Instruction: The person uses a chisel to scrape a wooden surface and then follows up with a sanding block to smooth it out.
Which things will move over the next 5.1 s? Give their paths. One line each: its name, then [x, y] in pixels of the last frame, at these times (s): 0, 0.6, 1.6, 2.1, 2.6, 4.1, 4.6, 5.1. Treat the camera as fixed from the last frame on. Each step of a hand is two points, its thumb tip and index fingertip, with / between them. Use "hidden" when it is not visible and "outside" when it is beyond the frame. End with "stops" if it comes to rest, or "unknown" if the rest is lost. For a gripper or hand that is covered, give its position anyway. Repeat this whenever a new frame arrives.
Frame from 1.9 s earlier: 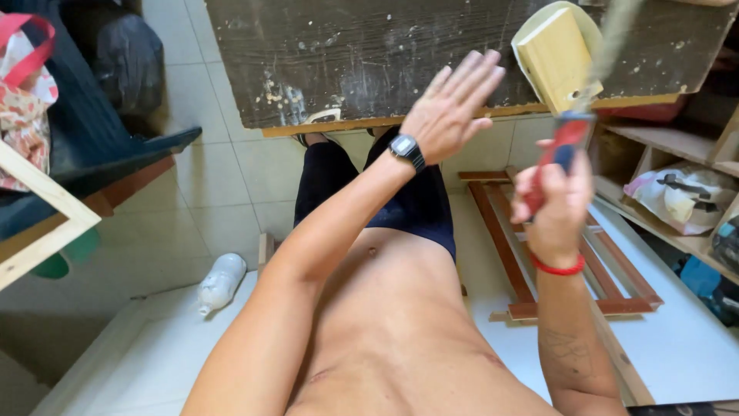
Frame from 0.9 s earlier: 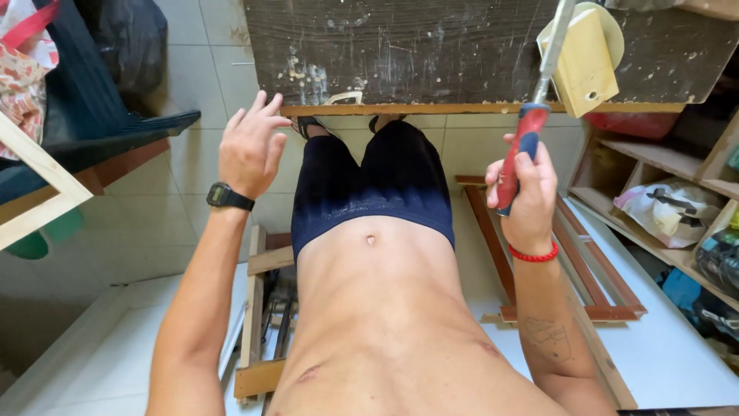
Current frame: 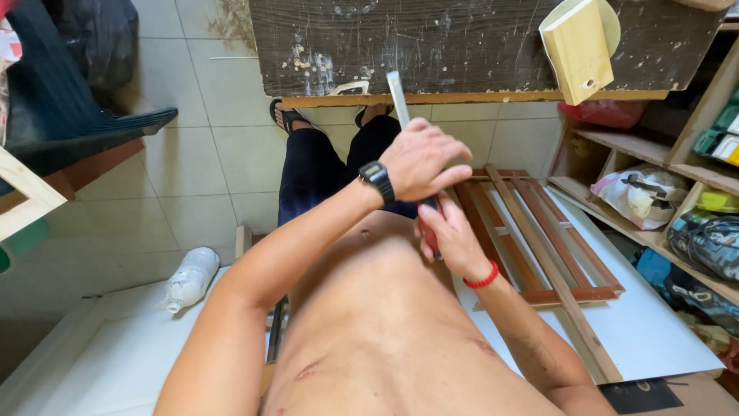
red and blue handled chisel: [420, 165] [413, 174] [386, 113] [386, 115] [387, 109] [398, 114] [395, 119] [391, 105]
left hand: [471, 170]/[462, 161] [464, 180]/[448, 176] [454, 106]/[434, 118] [449, 101]/[433, 126] [447, 95]/[430, 127] [458, 91]/[437, 128] [455, 95]/[433, 132] [453, 80]/[436, 121]
right hand: [421, 203]/[419, 191] [411, 210]/[405, 208] [388, 158]/[386, 163] [387, 156]/[389, 167] [386, 150]/[385, 157] [395, 149]/[392, 162] [392, 155]/[391, 166] [393, 146]/[391, 159]

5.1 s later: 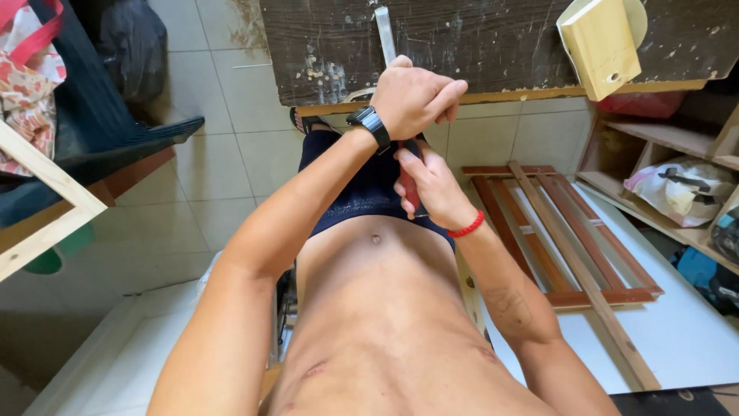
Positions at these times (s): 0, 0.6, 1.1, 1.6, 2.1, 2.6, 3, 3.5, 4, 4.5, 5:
red and blue handled chisel: [402, 110] [410, 111] [406, 104] [410, 112] [411, 108] [407, 109] [407, 107] [396, 123] [393, 116] [385, 115] [384, 120]
left hand: [464, 83]/[447, 124] [468, 81]/[451, 123] [468, 80]/[449, 119] [470, 84]/[450, 122] [469, 77]/[450, 116] [468, 76]/[451, 117] [467, 72]/[451, 113] [452, 83]/[440, 122] [448, 81]/[436, 122] stops
right hand: [403, 151]/[402, 163] [412, 145]/[406, 161] [411, 144]/[404, 159] [411, 147]/[405, 161] [410, 142]/[405, 158] [409, 143]/[403, 159] [409, 140]/[403, 156] [396, 152]/[396, 170] [395, 151]/[391, 168] [390, 156]/[387, 174] [387, 157]/[384, 171]

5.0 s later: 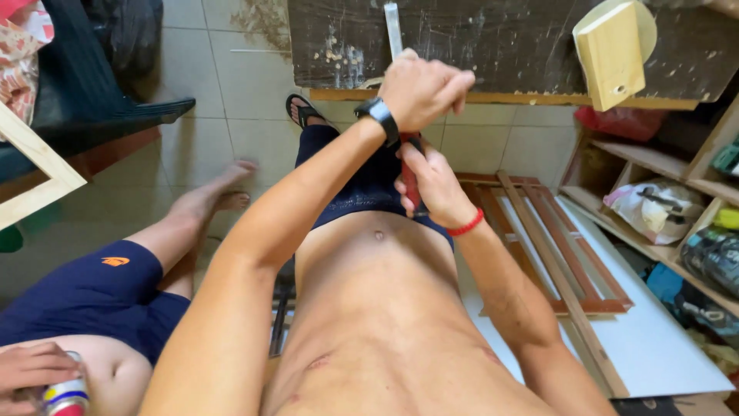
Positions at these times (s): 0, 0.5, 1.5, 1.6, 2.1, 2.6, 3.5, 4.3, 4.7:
red and blue handled chisel: [405, 106] [410, 107] [412, 101] [411, 105] [415, 99] [391, 96] [391, 115] [388, 91] [387, 106]
left hand: [470, 75]/[453, 114] [469, 74]/[453, 110] [480, 71]/[456, 107] [479, 68]/[457, 105] [482, 58]/[458, 95] [457, 76]/[433, 106] [453, 90]/[430, 119] [448, 70]/[424, 103] [444, 81]/[421, 111]
right hand: [406, 143]/[400, 158] [405, 138]/[407, 157] [410, 144]/[401, 157] [409, 144]/[401, 156] [417, 135]/[408, 151] [390, 133]/[380, 156] [388, 145]/[379, 170] [384, 131]/[376, 159] [382, 140]/[377, 168]

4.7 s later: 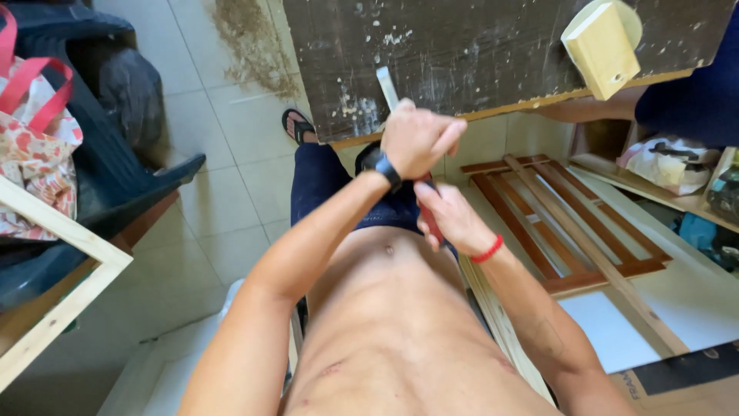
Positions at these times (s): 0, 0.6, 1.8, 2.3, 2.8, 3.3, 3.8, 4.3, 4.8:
red and blue handled chisel: [415, 154] [410, 152] [410, 100] [304, 27] [241, 129] [198, 143] [225, 138] [222, 119] [225, 82]
wooden sanding block with sandpaper disc: [602, 49] [602, 49] [602, 40] [592, 43] [460, 44] [389, 65] [373, 3] [396, 50] [375, 46]
left hand: [463, 123]/[445, 150] [457, 118]/[440, 147] [437, 127]/[437, 125] [330, 39]/outside [261, 138]/[276, 154] [214, 161]/[205, 130] [246, 156]/[253, 136] [254, 130]/[280, 144] [256, 87]/[285, 105]
right hand: [417, 184]/[416, 209] [414, 179]/[413, 203] [591, 79]/[656, 15] [582, 78]/[631, 17] [448, 76]/[450, 40] [382, 88]/[369, 60] [373, 45]/[368, 18] [397, 76]/[380, 55] [387, 53]/[368, 40]

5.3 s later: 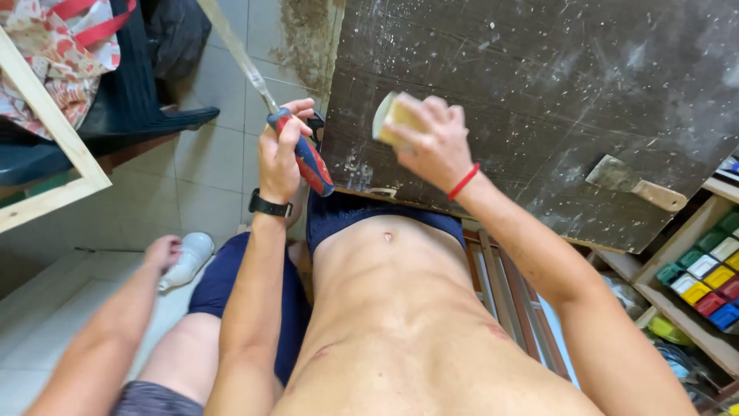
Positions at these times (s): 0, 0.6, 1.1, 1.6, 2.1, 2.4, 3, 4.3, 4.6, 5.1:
red and blue handled chisel: [271, 104] [269, 139] [259, 171] [253, 176] [250, 182] [252, 182] [255, 187] [459, 187] [507, 195] [473, 191]
wooden sanding block with sandpaper disc: [400, 121] [396, 141] [393, 127] [389, 119] [395, 111] [398, 131] [407, 125] [542, 187] stops
left hand: [295, 121]/[309, 139] [290, 158]/[304, 172] [275, 188]/[289, 197] [267, 198]/[283, 184] [264, 203]/[279, 189] [263, 205]/[279, 198] [268, 205]/[284, 192] [464, 214]/[481, 195] [380, 130]/[393, 98] [411, 192]/[416, 144]
right hand: [407, 143]/[398, 132] [399, 156]/[390, 143] [397, 145]/[392, 123] [392, 145]/[389, 122] [397, 137]/[394, 113] [396, 145]/[391, 124] [402, 145]/[399, 127] [439, 226]/[464, 192] [487, 237]/[498, 218] [461, 236]/[472, 215]

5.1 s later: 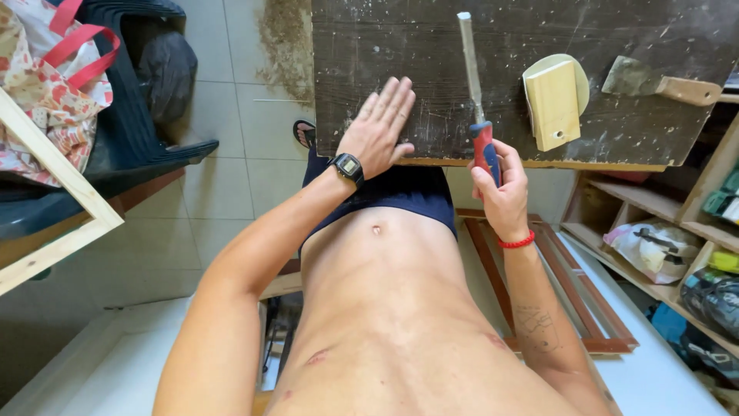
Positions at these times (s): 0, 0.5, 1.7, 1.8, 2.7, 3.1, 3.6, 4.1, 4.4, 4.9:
red and blue handled chisel: [479, 116] [427, 136] [414, 126] [419, 129] [422, 159] [411, 164] [408, 171] [410, 168] [411, 165] [415, 161]
left hand: [415, 144]/[409, 88] [393, 128]/[378, 78] [425, 141]/[419, 91] [426, 145]/[421, 95] [428, 180]/[426, 133] [417, 185]/[417, 139] [412, 192]/[415, 145] [414, 186]/[416, 136] [416, 187]/[418, 138] [417, 182]/[420, 133]
right hand: [477, 168]/[485, 144] [440, 186]/[441, 152] [420, 169]/[417, 135] [430, 174]/[423, 139] [434, 207]/[429, 171] [420, 211]/[417, 177] [414, 216]/[413, 181] [416, 209]/[415, 177] [417, 210]/[416, 177] [421, 205]/[420, 175]

